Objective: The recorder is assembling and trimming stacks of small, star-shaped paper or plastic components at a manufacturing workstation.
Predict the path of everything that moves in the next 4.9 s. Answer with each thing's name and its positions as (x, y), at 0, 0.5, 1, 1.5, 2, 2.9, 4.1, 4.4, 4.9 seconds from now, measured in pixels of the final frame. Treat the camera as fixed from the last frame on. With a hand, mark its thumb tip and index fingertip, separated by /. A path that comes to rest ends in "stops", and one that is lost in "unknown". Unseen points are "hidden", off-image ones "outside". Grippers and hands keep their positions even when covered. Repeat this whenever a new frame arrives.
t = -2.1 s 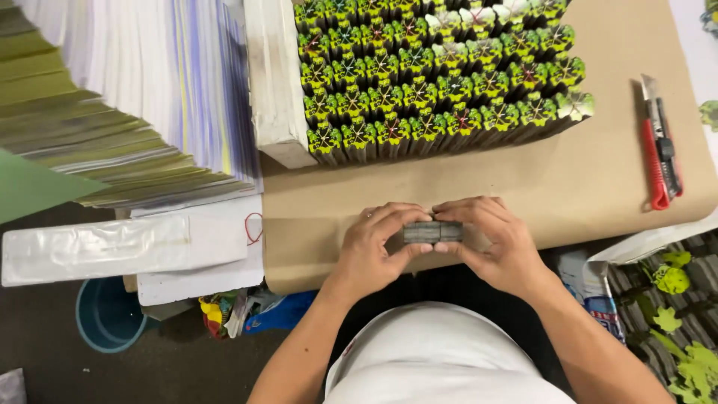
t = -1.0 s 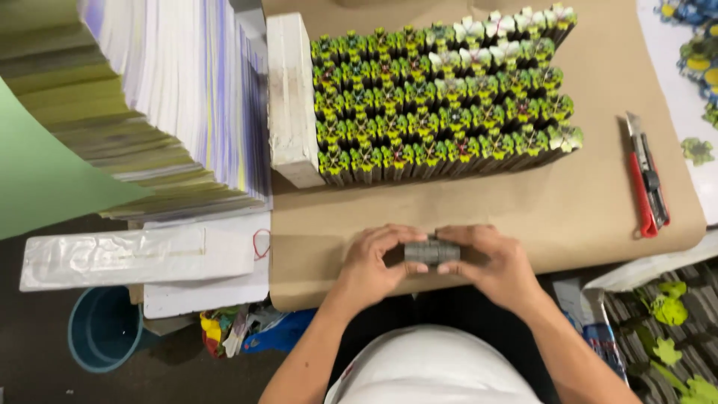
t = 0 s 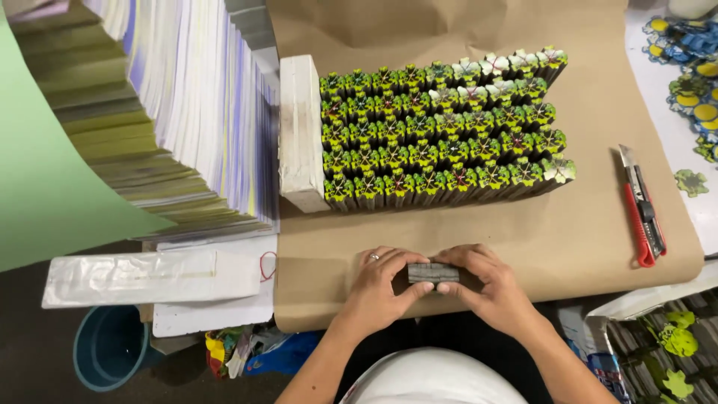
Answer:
banded stack of green-yellow flower-shaped cutouts: (433, 273) (455, 277) (426, 275) (398, 272) (496, 257) (503, 268) (496, 269) (495, 269) (456, 264)
left hand: (429, 287)/(423, 263) (346, 249)/(357, 237) (302, 272)/(311, 260) (331, 295)/(334, 282) (311, 306)/(300, 283) (314, 318)/(308, 288) (311, 308)/(299, 279) (313, 317)/(306, 285) (312, 304)/(301, 274)
right hand: (442, 286)/(442, 256) (465, 297)/(436, 262) (380, 309)/(354, 264) (457, 335)/(399, 280) (524, 331)/(478, 277) (541, 343)/(495, 288) (362, 317)/(320, 258) (528, 342)/(490, 293) (347, 298)/(315, 245)

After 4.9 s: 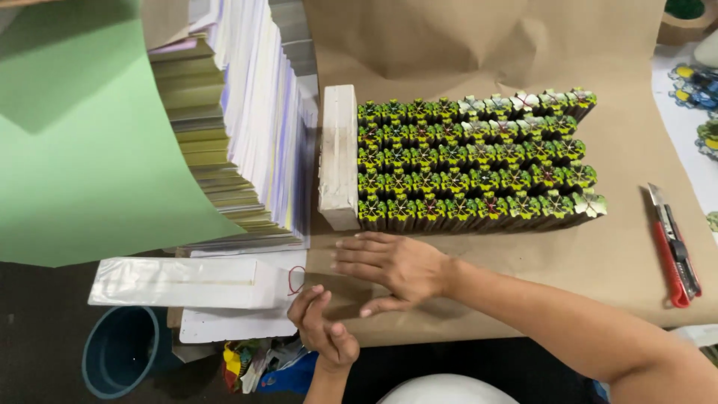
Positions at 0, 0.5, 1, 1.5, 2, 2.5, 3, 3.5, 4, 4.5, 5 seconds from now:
banded stack of green-yellow flower-shaped cutouts: (479, 292) (442, 285) (441, 286) (422, 288) (419, 290) (433, 290) (433, 297) (433, 300) (427, 301) (422, 298) (436, 300)
left hand: (335, 325)/(325, 294) (341, 330)/(332, 298) (329, 327)/(319, 294) (415, 326)/(406, 277) (416, 309)/(405, 278) (429, 308)/(421, 278) (429, 315)/(422, 285) (427, 316)/(423, 285) (419, 310)/(412, 282) (399, 292)/(401, 271) (433, 323)/(425, 279)
right hand: (371, 320)/(341, 266) (478, 342)/(450, 290) (449, 327)/(427, 281) (421, 312)/(421, 263) (428, 309)/(424, 274) (440, 308)/(439, 278) (437, 318)/(437, 285) (438, 319)/(435, 286) (433, 327)/(433, 282) (434, 336)/(430, 278) (448, 327)/(452, 275)

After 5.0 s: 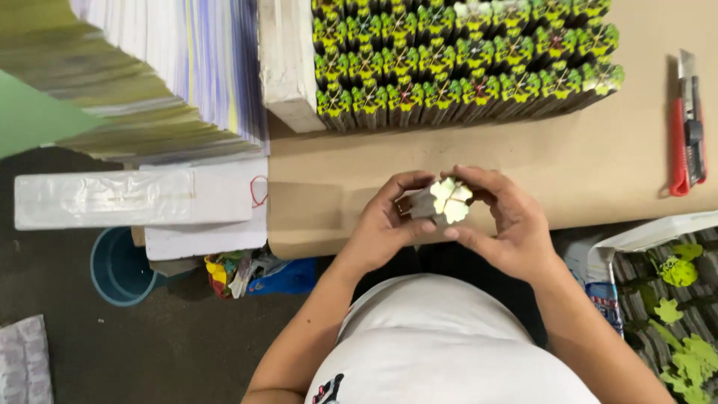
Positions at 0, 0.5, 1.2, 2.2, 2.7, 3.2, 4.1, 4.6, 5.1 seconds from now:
banded stack of green-yellow flower-shaped cutouts: (438, 202) (516, 190) hidden outside outside outside outside outside outside
left hand: (433, 227)/(428, 178) (443, 211)/(441, 172) (433, 206)/(437, 178) (418, 233)/(423, 229) (420, 242)/(424, 238) (416, 235)/(423, 230) (460, 204)/(473, 192) outside outside
right hand: (448, 232)/(459, 174) (496, 206)/(506, 172) (496, 215)/(502, 164) (618, 3)/outside (602, 10)/outside (606, 19)/outside (666, 71)/(704, 7) (647, 21)/outside (658, 10)/outside

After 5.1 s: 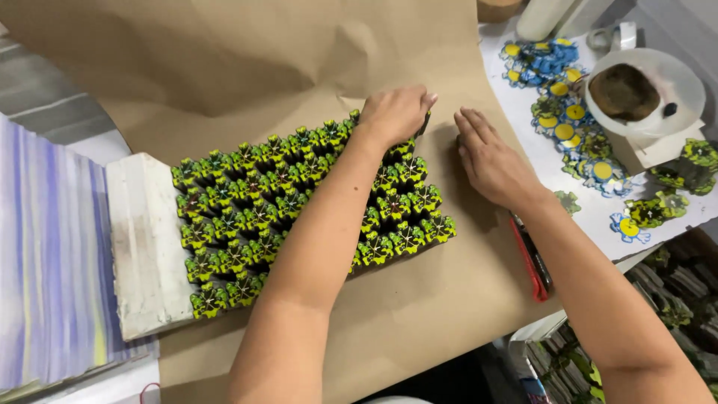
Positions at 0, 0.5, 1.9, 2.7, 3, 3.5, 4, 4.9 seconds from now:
banded stack of green-yellow flower-shaped cutouts: (461, 144) (471, 142) (442, 135) (441, 137) (438, 130) (436, 131) (440, 139) hidden
left hand: (433, 95)/(421, 103) (437, 104)/(416, 105) (442, 100)/(420, 96) (451, 113)/(421, 94) (449, 111)/(417, 96) (445, 105)/(415, 95) (441, 91)/(419, 105) unknown
right hand: (463, 150)/(460, 114) (464, 154)/(465, 123) (438, 156)/(435, 131) (441, 157)/(436, 130) (439, 156)/(430, 133) (435, 155)/(429, 131) (450, 169)/(462, 110) (602, 380)/(603, 373)

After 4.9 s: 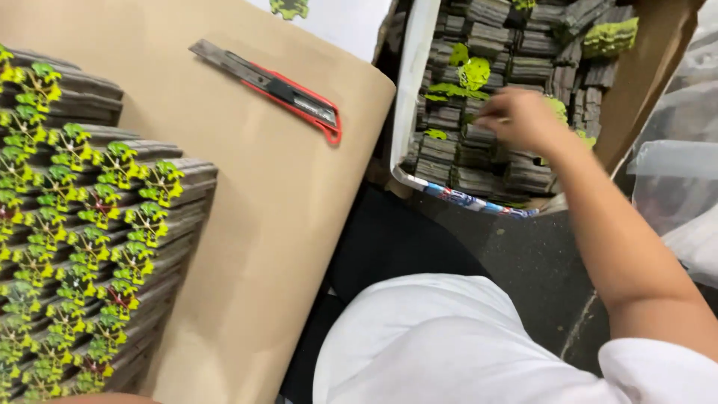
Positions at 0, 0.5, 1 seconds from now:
gray-edged stack of flower-shaped cutouts: hidden (450, 141) (438, 163)
right hand: (479, 128)/(478, 119) (445, 152)/(441, 132) (454, 183)/(441, 140)

